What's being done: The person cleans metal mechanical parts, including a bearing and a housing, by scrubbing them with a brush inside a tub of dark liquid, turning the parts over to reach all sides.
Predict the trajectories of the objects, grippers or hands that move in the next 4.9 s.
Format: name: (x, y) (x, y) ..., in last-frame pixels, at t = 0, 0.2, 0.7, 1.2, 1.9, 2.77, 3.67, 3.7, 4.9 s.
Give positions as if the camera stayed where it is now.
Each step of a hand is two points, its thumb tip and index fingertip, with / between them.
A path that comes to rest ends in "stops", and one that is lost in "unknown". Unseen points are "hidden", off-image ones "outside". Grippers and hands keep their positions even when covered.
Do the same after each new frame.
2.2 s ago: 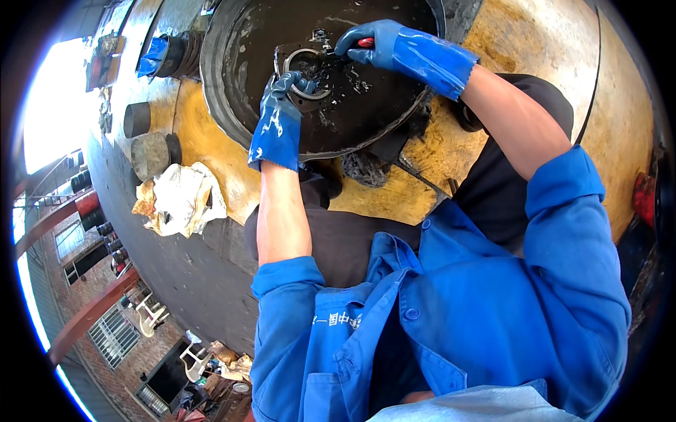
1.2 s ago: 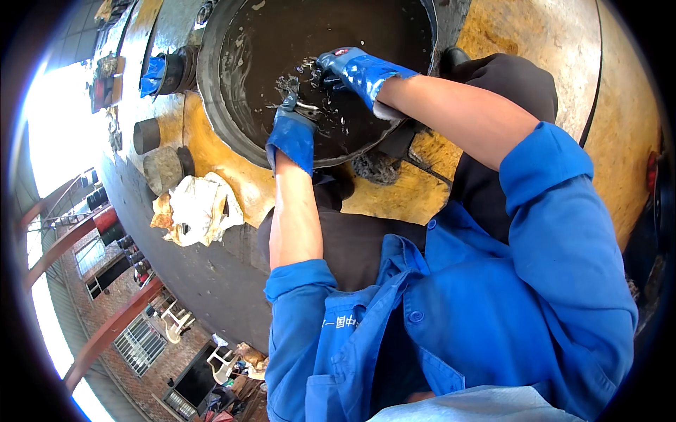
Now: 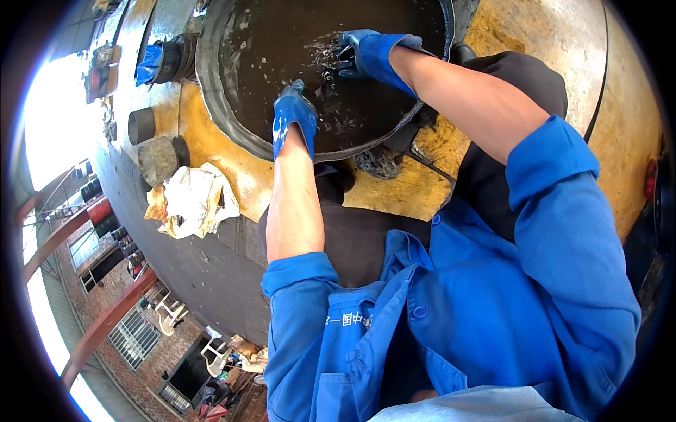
square metal bearing housing: (306, 97) (300, 88) (302, 85) (318, 68) (315, 79) (332, 81) (325, 93) (325, 93) (320, 98)
red-handled brush: (336, 58) (327, 69) (334, 83) (332, 70) (329, 77) (373, 39) (344, 71) (344, 71) (340, 104)
left hand: (297, 81)/(308, 88) (299, 84)/(306, 86) (301, 81)/(300, 76) (313, 69)/(318, 64) (309, 75)/(312, 70) (311, 85)/(306, 70) (306, 87)/(308, 67) (308, 86)/(308, 66) (305, 65)/(308, 57)
right hand: (338, 41)/(333, 48) (333, 50)/(327, 53) (337, 86)/(332, 83) (354, 94)/(337, 91) (333, 63)/(327, 66) (378, 37)/(370, 35) (336, 64)/(333, 63) (335, 65)/(333, 65) (354, 100)/(348, 95)

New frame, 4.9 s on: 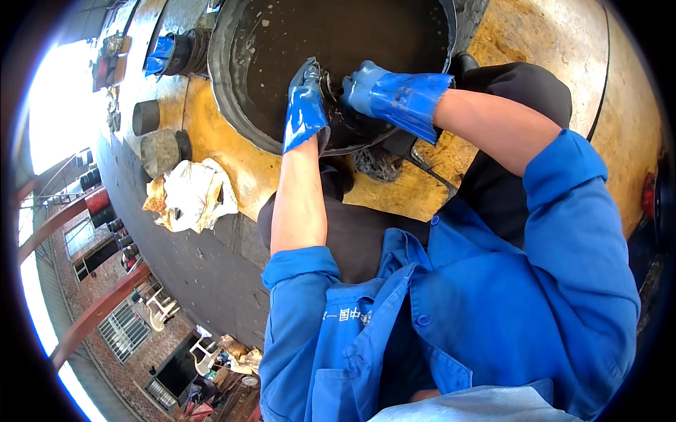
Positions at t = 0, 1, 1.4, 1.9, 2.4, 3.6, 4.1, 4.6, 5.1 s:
square metal bearing housing: (328, 97) (316, 94) (313, 93) (317, 77) (319, 88) (309, 94) (306, 94) (308, 97) (305, 102)
red-handled brush: (346, 103) (357, 72) (341, 73) (332, 65) (337, 53) (319, 59) (325, 67) (328, 77) (341, 93)
left hand: (317, 64)/(320, 57) (304, 72)/(309, 73) (298, 75)/(301, 78) (289, 69)/(296, 71) (297, 73)/(306, 81) (320, 94)/(318, 88) (311, 95)/(307, 94) (311, 103)/(304, 103) (309, 108)/(302, 109)
right hand: (360, 101)/(355, 96) (354, 64)/(350, 71) (359, 48)/(351, 56) (331, 69)/(327, 67) (342, 52)/(337, 47) (325, 55)/(318, 49) (330, 50)/(327, 50) (332, 62)/(330, 62) (346, 92)/(336, 91)

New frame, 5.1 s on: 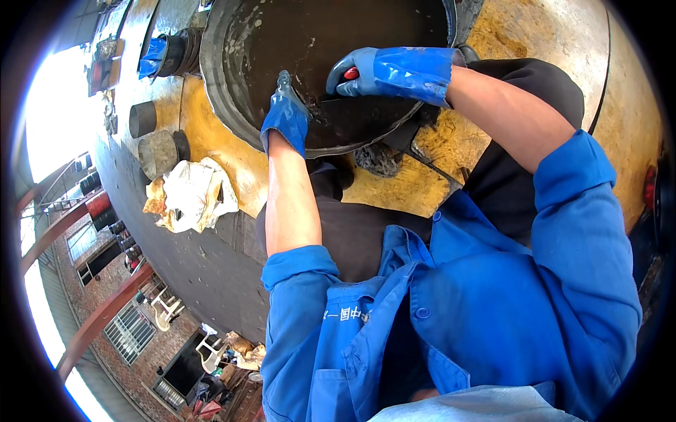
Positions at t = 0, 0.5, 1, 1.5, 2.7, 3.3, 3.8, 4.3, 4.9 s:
square metal bearing housing: (301, 97) (307, 98) (318, 93) (319, 84) (324, 80) (326, 79) (325, 75) (332, 79) (297, 58)
red-handled brush: (338, 89) (351, 89) (371, 74) (342, 80) (351, 43) (341, 97) (356, 40) (371, 50) (332, 18)
left hand: (306, 104)/(299, 105) (302, 111)/(293, 101) (297, 68)/(315, 70) (293, 65)/(308, 77) (306, 60)/(314, 63) (306, 58)/(327, 55) (309, 61)/(321, 59) (322, 59)/(325, 55) (260, 64)/(268, 53)
right hand: (343, 88)/(333, 87) (361, 90)/(349, 90) (382, 78)/(367, 78) (351, 82)/(336, 81) (351, 44)/(346, 41) (373, 110)/(344, 109) (353, 36)/(349, 32) (367, 51)/(370, 52) outside

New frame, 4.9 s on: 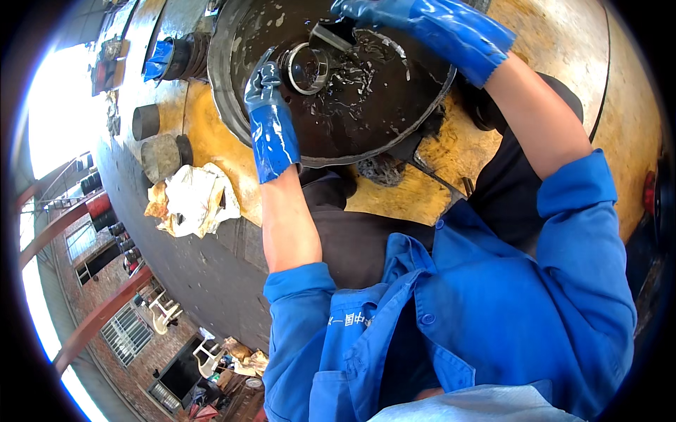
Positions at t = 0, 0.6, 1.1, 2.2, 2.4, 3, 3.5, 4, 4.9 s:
square metal bearing housing: (304, 70) (294, 63) (279, 59) (285, 71) (278, 69) (287, 62) (285, 60) (281, 62) (320, 89)
red-handled brush: (340, 32) (322, 15) (341, 45) (350, 44) (327, 29) (322, 52) (327, 60) (336, 36) (344, 73)
left hand: (268, 75)/(275, 63) (251, 85)/(258, 74) (246, 73)/(257, 65) (243, 77)/(258, 70) (237, 69)/(251, 59) (271, 59)/(266, 47) (256, 62)/(252, 46) (251, 67)/(248, 54) (305, 67)/(308, 66)
right hand: (353, 4)/(347, 7) outside (347, 23)/(342, 24) (359, 50)/(350, 44) (349, 40)/(333, 31) (336, 59)/(326, 50) (342, 22)/(336, 28) (343, 13)/(344, 14) (347, 77)/(342, 73)

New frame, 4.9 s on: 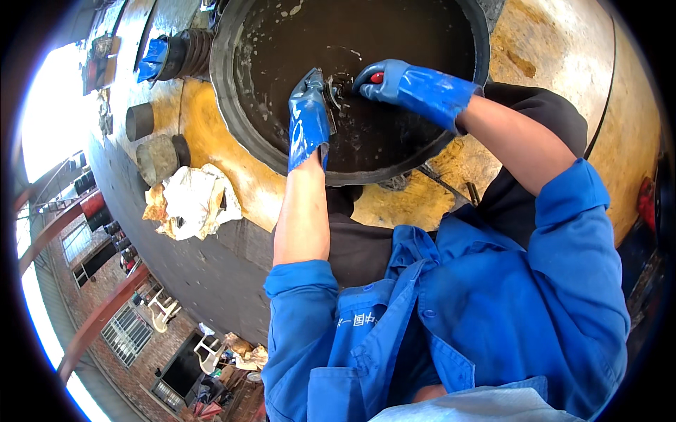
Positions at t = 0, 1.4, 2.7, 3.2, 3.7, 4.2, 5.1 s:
square metal bearing housing: (334, 99) (346, 82) (358, 97) (367, 89) (376, 75) (377, 88) (319, 61)
red-handled brush: (359, 83) (367, 89) (374, 93) (391, 96) (397, 74) (402, 111) (406, 66)
left hand: (318, 76)/(320, 74) (328, 66)/(331, 63) (335, 62)/(335, 66) (355, 63)/(355, 67) (361, 58)/(362, 61) (368, 64)/(372, 74) (288, 65)/(292, 53)
right hand: (363, 88)/(357, 83) (378, 98)/(364, 88) (384, 100)/(370, 95) (407, 109)/(394, 108) (397, 78)/(391, 76) (410, 114)/(395, 106) (430, 73)/(416, 64)

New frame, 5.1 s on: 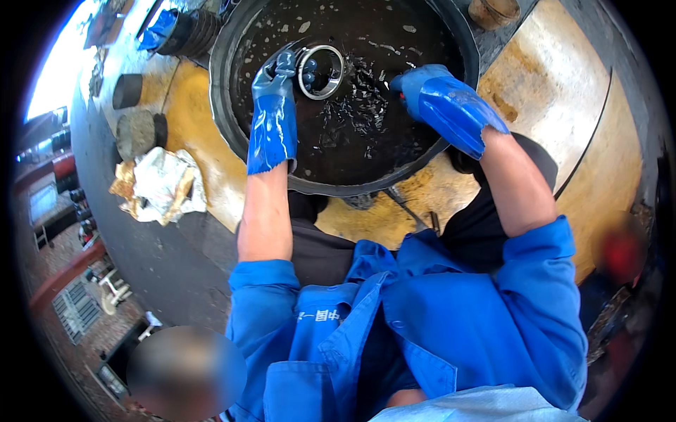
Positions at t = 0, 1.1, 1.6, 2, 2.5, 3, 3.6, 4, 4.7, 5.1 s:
square metal bearing housing: (317, 72) (288, 66) (299, 70) (297, 70) (299, 70) (303, 67) (306, 67) (300, 68) (299, 74) (302, 80)
red-handled brush: (395, 93) hidden hidden hidden hidden (376, 112) (345, 104) (360, 88) (380, 51) (383, 47)
left hand: (288, 69)/(294, 58) (250, 88)/(267, 75) (248, 74)/(268, 60) (248, 70)/(268, 58) (249, 69)/(272, 58) (251, 67)/(268, 61) (263, 61)/(273, 61) (248, 64)/(271, 63) (248, 69)/(271, 70) (256, 71)/(271, 71)
right hand: (416, 104)/(405, 93) (403, 113)/(390, 104) (408, 115)/(395, 105) (406, 114)/(392, 105) (407, 115)/(396, 108) (398, 123)/(380, 111) (362, 120)/(344, 112) (381, 101)/(364, 95) (399, 66)/(386, 54) (396, 66)/(384, 53)

